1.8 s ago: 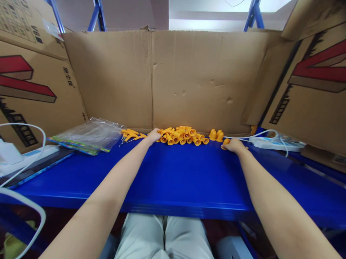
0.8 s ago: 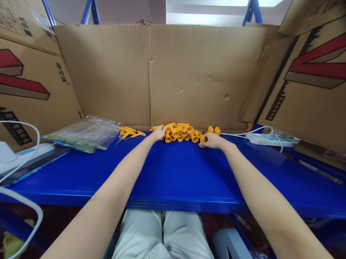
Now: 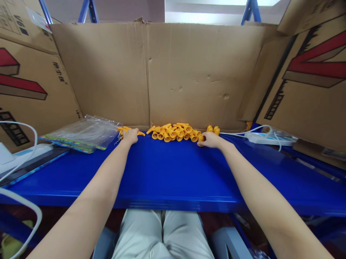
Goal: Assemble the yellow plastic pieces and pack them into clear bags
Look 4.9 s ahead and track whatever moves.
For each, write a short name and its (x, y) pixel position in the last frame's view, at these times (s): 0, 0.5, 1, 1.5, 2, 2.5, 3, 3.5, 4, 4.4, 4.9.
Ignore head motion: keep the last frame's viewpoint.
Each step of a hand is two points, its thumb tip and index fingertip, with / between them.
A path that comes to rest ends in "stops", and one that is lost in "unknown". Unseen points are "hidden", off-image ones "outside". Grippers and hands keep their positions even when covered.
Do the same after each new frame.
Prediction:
yellow plastic corkscrew sleeve: (201, 140) (193, 138) (173, 143) (174, 143) stops
yellow T-handle corkscrew: (129, 132) (138, 114) (148, 129) (148, 130) (157, 133) (160, 139) stops
left hand: (136, 136)/(139, 132) (139, 119)/(133, 113) (150, 125)/(148, 122) (150, 125)/(149, 122) (164, 136)/(163, 130) (163, 143)/(160, 133) (159, 144)/(159, 141) (159, 144)/(160, 140) (160, 143)/(160, 140) (161, 143)/(162, 140) (165, 143)/(161, 140)
right hand: (199, 144)/(200, 142) (191, 144)/(193, 140) (175, 146)/(174, 143) (175, 147)/(174, 145) (175, 145)/(173, 141) (175, 144)/(172, 141) (176, 146)/(176, 139) (176, 134)/(180, 143) (171, 145)/(171, 137) (170, 144)/(172, 145) (172, 141)/(172, 140)

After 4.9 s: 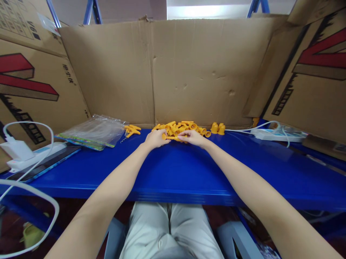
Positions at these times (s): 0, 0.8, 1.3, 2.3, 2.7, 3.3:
yellow plastic corkscrew sleeve: (181, 138) (179, 138) (180, 138) (180, 138) (180, 137) (190, 111)
yellow T-handle corkscrew: (167, 137) (166, 138) (166, 138) (166, 137) (166, 136) (179, 110)
left hand: (170, 141)/(166, 137) (170, 141)/(165, 137) (170, 141)/(165, 137) (168, 141)/(165, 137) (167, 140)/(166, 137) (168, 136)/(168, 129)
right hand: (177, 138)/(177, 137) (178, 139)/(179, 136) (179, 142)/(179, 136) (179, 141)/(181, 137) (180, 141)/(181, 136) (190, 109)/(192, 108)

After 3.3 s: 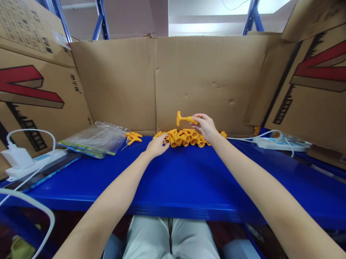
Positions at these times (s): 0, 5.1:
left hand: (169, 144)/(169, 137) (148, 120)/(152, 122)
right hand: (192, 117)/(193, 116) (212, 144)/(215, 138)

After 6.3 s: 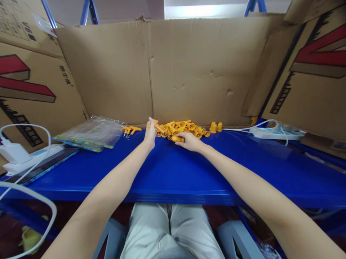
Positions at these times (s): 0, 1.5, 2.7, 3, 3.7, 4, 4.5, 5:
yellow T-handle corkscrew: (156, 125) (166, 141) (164, 139) stops
left hand: (150, 117)/(155, 117) (165, 144)/(167, 140) (164, 142)/(164, 139) (165, 142)/(165, 140) (167, 142)/(164, 139) stops
right hand: (176, 143)/(174, 138) (179, 143)/(175, 139) (181, 136)/(182, 139) (182, 130)/(184, 144) (180, 140)/(180, 133) (180, 141)/(178, 136) (180, 140)/(181, 141) (180, 131)/(181, 137)

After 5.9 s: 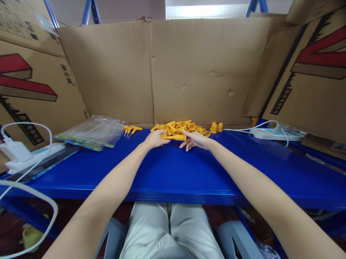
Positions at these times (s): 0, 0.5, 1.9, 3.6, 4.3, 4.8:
left hand: (170, 141)/(166, 138) (170, 141)/(166, 138) (170, 141)/(166, 136) (171, 142)/(170, 144) stops
right hand: (182, 130)/(179, 139) (181, 131)/(180, 141) (182, 130)/(179, 135) (212, 129)/(213, 124) (212, 131)/(214, 130) (211, 134)/(214, 131)

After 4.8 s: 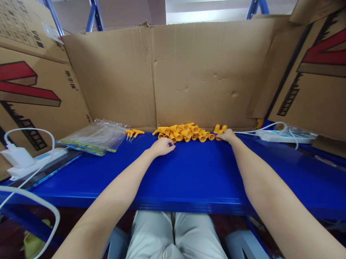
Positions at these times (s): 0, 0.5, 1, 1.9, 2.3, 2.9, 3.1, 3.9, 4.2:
yellow plastic corkscrew sleeve: (220, 134) (222, 138) (207, 139) (203, 138) (204, 139) (203, 138) (200, 139) (188, 143) (188, 142)
yellow T-handle corkscrew: (138, 132) (138, 132) (138, 132) (138, 132) (140, 135) (152, 141) (154, 143) (166, 144) (167, 145)
left hand: (174, 146)/(173, 148) (174, 147)/(173, 148) (175, 147)/(173, 149) (145, 139)/(138, 135) (151, 140)/(149, 141) (149, 144)/(151, 141) (151, 145)/(153, 143) (165, 146)/(163, 144) (167, 145)/(164, 144)
right hand: (215, 137)/(218, 134) (217, 142)/(221, 141) (202, 144)/(208, 143) (199, 142)/(204, 142) (199, 142)/(204, 142) (197, 143)/(204, 145) (196, 146)/(202, 146) (192, 146)/(188, 144) (193, 145)/(189, 142)

